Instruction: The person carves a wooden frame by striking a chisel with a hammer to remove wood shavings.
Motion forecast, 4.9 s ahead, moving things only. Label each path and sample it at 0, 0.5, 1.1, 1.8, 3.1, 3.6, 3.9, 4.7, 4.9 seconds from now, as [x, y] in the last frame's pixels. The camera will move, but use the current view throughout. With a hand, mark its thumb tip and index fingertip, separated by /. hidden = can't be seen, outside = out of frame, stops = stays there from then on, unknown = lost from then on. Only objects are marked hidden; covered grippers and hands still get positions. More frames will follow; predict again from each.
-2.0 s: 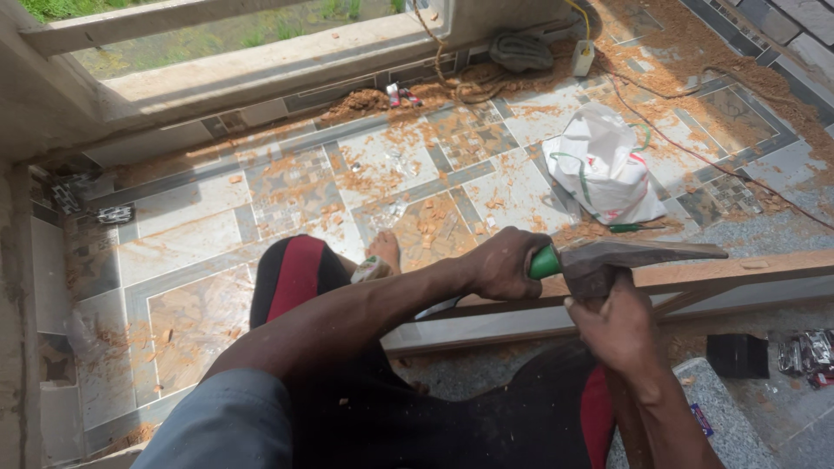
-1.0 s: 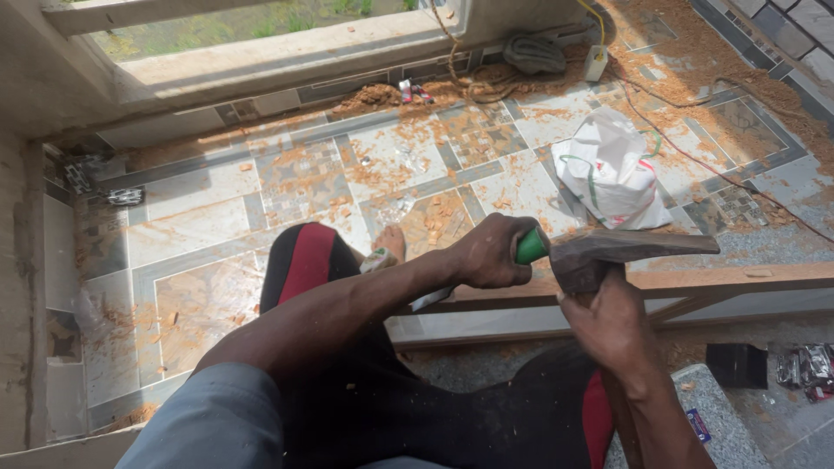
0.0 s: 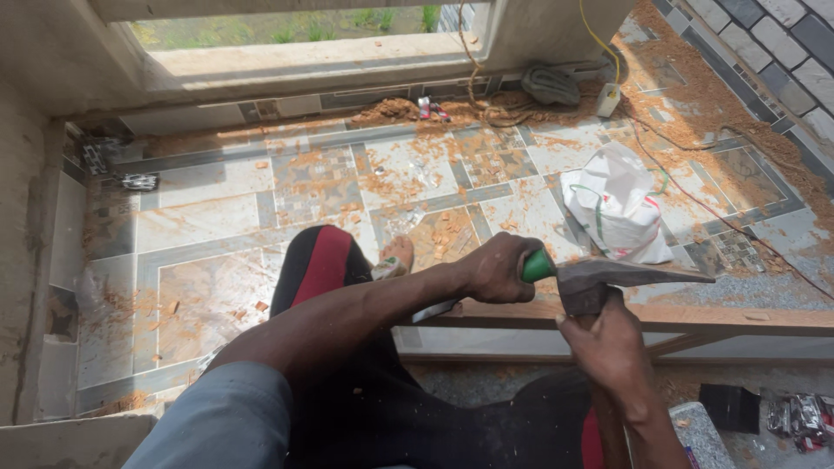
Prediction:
green-handled chisel: [533, 266] [520, 262] [452, 230] [465, 246] [500, 242] [554, 264] [557, 272] [548, 281] [550, 280]
adze hammer with wooden handle: [585, 290] [576, 288] [576, 406] [570, 401] [627, 328] [669, 350] [605, 286] [596, 297] [628, 288]
left hand: [528, 288]/[542, 267] [518, 282]/[529, 257] [469, 248]/[472, 226] [481, 267]/[481, 246] [513, 265]/[515, 249] [556, 289]/[561, 268] [555, 296]/[564, 275] [546, 303]/[556, 283] [545, 302]/[556, 283]
right hand: [564, 318]/[592, 300] [555, 318]/[575, 297] [551, 427]/[572, 417] [548, 428]/[562, 424] [589, 356]/[616, 333] [629, 373]/[655, 359] [596, 311]/[623, 292] [583, 321]/[604, 301] [595, 317]/[616, 299]

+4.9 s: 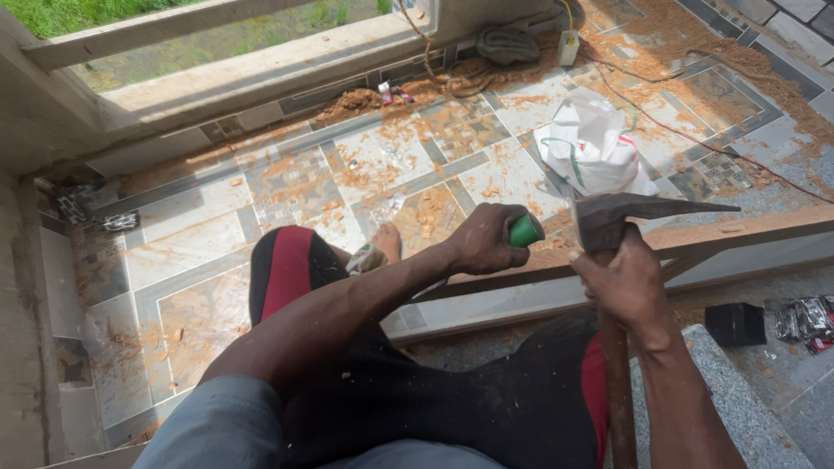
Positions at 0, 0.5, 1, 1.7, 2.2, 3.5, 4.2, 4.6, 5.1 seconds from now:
green-handled chisel: [523, 232] [517, 237] [506, 227] [522, 228] [523, 229] [508, 226] [526, 229] [513, 228] [500, 227]
adze hammer with wooden handle: [602, 227] [570, 253] [578, 261] [573, 242] [578, 240] [572, 232] [602, 227] [563, 243] [565, 250]
left hand: [521, 254]/[530, 234] [519, 256]/[528, 237] [507, 249]/[514, 232] [527, 250]/[538, 233] [526, 251]/[536, 232] [513, 246]/[520, 227] [521, 252]/[529, 232] [515, 251]/[519, 229] [503, 248]/[505, 229]
right hand: [573, 261]/[593, 240] [558, 283]/[577, 260] [556, 296]/[570, 282] [564, 273]/[588, 242] [562, 268]/[586, 239] [561, 263]/[585, 239] [563, 261]/[587, 247] [553, 269]/[575, 245] [547, 281]/[568, 259]

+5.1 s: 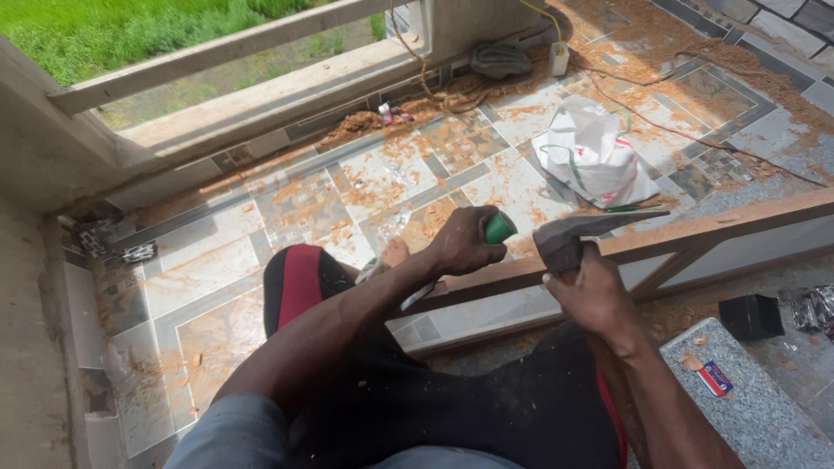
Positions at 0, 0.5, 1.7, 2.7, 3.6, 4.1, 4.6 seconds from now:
green-handled chisel: [496, 229] [507, 226] [493, 228] [353, 262] [356, 271] [362, 277] [365, 279]
adze hammer with wooden handle: [562, 248] [584, 229] [600, 235] [576, 338] [277, 209] [254, 245] [279, 257]
left hand: [501, 250]/[502, 231] [513, 247]/[519, 229] [500, 247]/[505, 228] [332, 225]/[317, 226] [335, 242]/[326, 241] [344, 248]/[328, 246] [340, 248]/[320, 244]
right hand: [547, 279]/[565, 256] [562, 262]/[579, 245] [577, 268]/[596, 250] [559, 365]/[577, 356] [320, 220]/[307, 184] [294, 244]/[292, 222] [308, 253]/[308, 237]

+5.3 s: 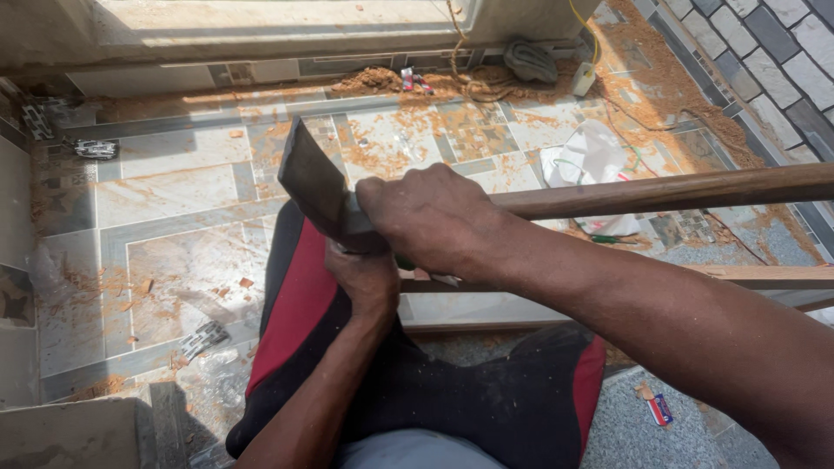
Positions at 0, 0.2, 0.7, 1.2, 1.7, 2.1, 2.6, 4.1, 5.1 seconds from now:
green-handled chisel: [404, 263] [416, 268] [424, 271] [393, 259] [386, 252] [355, 235] [361, 236] [484, 226] [447, 236]
adze hammer with wooden handle: [347, 218] [357, 218] [361, 219] [374, 208] [335, 187] [311, 196] [310, 189] [570, 256] [549, 362]
left hand: [388, 220]/[363, 211] [404, 227]/[376, 211] [421, 238]/[400, 214] [379, 222]/[376, 220] [372, 220]/[370, 213] [382, 219]/[364, 202] [391, 222]/[382, 221] [518, 228]/[509, 221] [486, 234]/[481, 231]
right hand: [374, 216]/[375, 195] [391, 225]/[389, 198] [396, 220]/[398, 204] [423, 212]/[413, 192] [389, 202]/[382, 175] [366, 210]/[361, 187] [360, 205]/[359, 176] [559, 297]/[573, 271] [534, 385]/[556, 371]

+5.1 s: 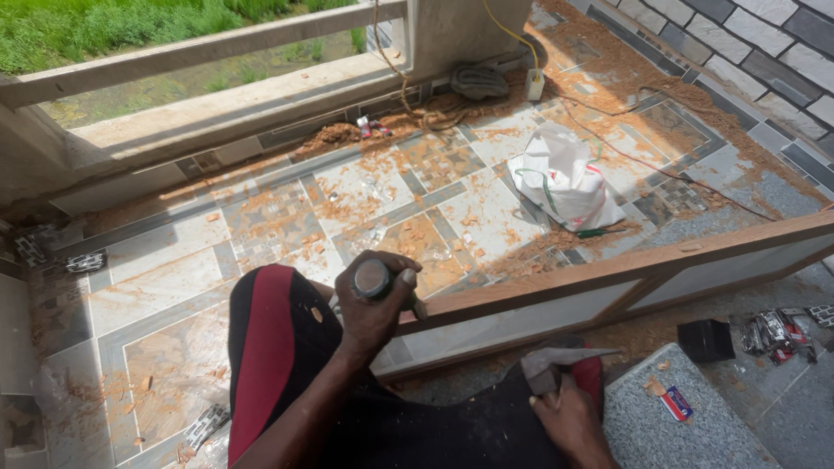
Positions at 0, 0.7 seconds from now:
green-handled chisel: [374, 283] [427, 253]
adze hammer with wooden handle: [545, 371] [463, 226]
left hand: [411, 271]/[406, 269] [469, 248]/[459, 239]
right hand: [534, 399]/[554, 379] [496, 253]/[495, 226]

